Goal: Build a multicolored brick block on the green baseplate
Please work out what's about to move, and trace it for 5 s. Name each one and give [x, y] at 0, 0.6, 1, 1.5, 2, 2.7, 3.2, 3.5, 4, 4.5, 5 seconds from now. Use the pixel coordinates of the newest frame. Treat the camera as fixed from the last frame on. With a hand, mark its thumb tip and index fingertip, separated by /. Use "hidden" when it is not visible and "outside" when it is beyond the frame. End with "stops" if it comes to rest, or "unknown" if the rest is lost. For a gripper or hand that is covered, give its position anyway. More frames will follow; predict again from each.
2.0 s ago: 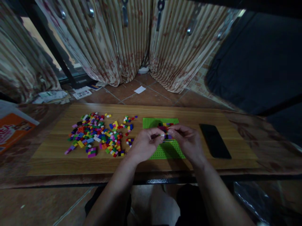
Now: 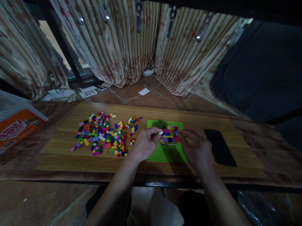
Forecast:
small white brick: [161, 132] [167, 134] [168, 136] [159, 128] [158, 129] [157, 129] [157, 129] [158, 129] [158, 129] [166, 134] [176, 133]
left hand: [162, 136]/[165, 134] [169, 138]/[169, 135] [171, 140]/[169, 137] [162, 131]/[160, 130] [161, 132]/[159, 131] [160, 132]/[158, 130] [160, 132]/[158, 130] [160, 132]/[158, 131] [160, 133]/[159, 131] [168, 138]/[167, 136] [171, 138]/[169, 136]
right hand: [179, 135]/[176, 134] [169, 136]/[167, 137] [171, 136]/[170, 141] [178, 135]/[176, 135] [175, 135]/[174, 136] [176, 138]/[173, 140] [176, 139]/[172, 140] [177, 138]/[171, 139] [176, 140]/[170, 140] [174, 135]/[172, 132] [177, 133]/[176, 135]

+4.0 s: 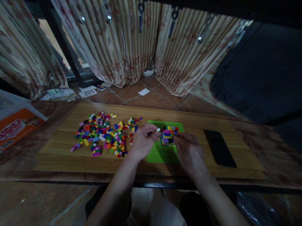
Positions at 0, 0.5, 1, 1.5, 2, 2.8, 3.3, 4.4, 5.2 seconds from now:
small white brick: [159, 130] [166, 135] [176, 134] [170, 138] [170, 139] hidden hidden hidden hidden
small lime green brick: hidden hidden [169, 138] [160, 133] [159, 134] [159, 135] [162, 133] [163, 136] hidden
left hand: [161, 133]/[159, 132] [168, 138]/[168, 137] [172, 139]/[170, 137] [162, 132]/[161, 129] [158, 133]/[161, 129] [159, 134]/[159, 130] [164, 136]/[164, 134] stops
right hand: [176, 141]/[170, 141] [174, 135]/[172, 132] [178, 133]/[176, 136] [171, 137]/[170, 137] [172, 137]/[172, 139] [174, 140]/[170, 141] [181, 134]/[177, 132] [171, 138]/[169, 135] [171, 137]/[169, 134]

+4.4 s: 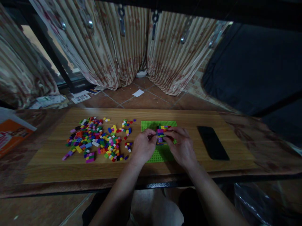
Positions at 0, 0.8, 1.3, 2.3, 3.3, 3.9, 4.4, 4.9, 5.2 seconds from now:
left hand: [157, 136]/[159, 136] [157, 136]/[159, 136] [157, 135]/[159, 135] [160, 134]/[160, 136] [159, 134]/[160, 135] [162, 131]/[159, 133] [164, 133]/[158, 131] [135, 118]/[137, 122] [118, 118]/[120, 121]
right hand: [165, 137]/[162, 135] [164, 136]/[162, 134] [165, 135]/[161, 136] [166, 135]/[163, 135] [165, 133]/[166, 127] [172, 128]/[170, 126] [168, 132]/[169, 126] [169, 133]/[165, 129] [139, 148]/[135, 149]

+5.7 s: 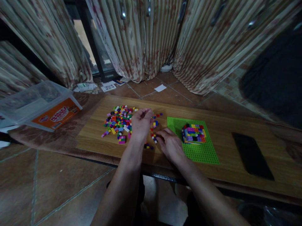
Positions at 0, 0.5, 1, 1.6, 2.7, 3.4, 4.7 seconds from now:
small purple brick: [155, 136] [170, 127] [185, 131] [190, 132] hidden hidden hidden
left hand: [153, 111]/[153, 112] [171, 124]/[168, 130] [187, 132]/[183, 135] [182, 123]/[179, 129] [190, 130]/[188, 134] [190, 129]/[189, 134] [188, 129]/[187, 133]
right hand: [158, 137]/[155, 136] [173, 129]/[169, 128] [185, 133]/[183, 134] [193, 135]/[189, 134] [192, 134]/[187, 135] [197, 130]/[195, 129] [202, 126]/[199, 126]

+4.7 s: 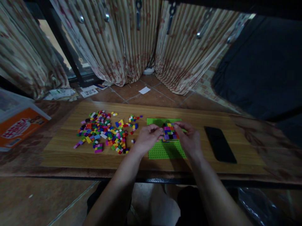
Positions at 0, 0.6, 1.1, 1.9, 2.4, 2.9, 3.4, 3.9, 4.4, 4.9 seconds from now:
small yellow brick: hidden [161, 129] [159, 129] [161, 129] [167, 131] [173, 133] [168, 135] hidden hidden hidden
left hand: [163, 130]/[163, 133] [161, 129]/[162, 133] [159, 129]/[160, 133] [161, 130]/[161, 134] [171, 134]/[168, 138] [172, 135]/[170, 135] [162, 136]/[164, 136] [163, 138]/[165, 138] stops
right hand: [175, 125]/[173, 125] [168, 133]/[166, 131] [168, 133]/[165, 134] [170, 133]/[167, 131] [169, 136]/[167, 134] [175, 136]/[173, 134] [169, 138]/[167, 138] [168, 136]/[166, 135] [170, 134]/[171, 133] [170, 135]/[167, 135]

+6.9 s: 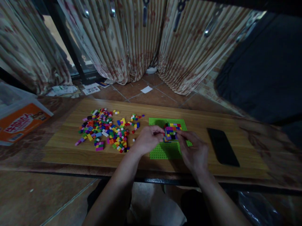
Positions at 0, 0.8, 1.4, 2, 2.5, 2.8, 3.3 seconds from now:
left hand: [164, 136]/[166, 136] [164, 137]/[168, 139] [165, 139]/[166, 142] [168, 138]/[168, 142] [169, 136]/[168, 141] stops
right hand: [179, 136]/[175, 134] [173, 140]/[171, 139] [172, 140]/[168, 139] [171, 139]/[168, 140] [172, 139]/[168, 141] [175, 138]/[171, 140] [177, 136]/[175, 137]

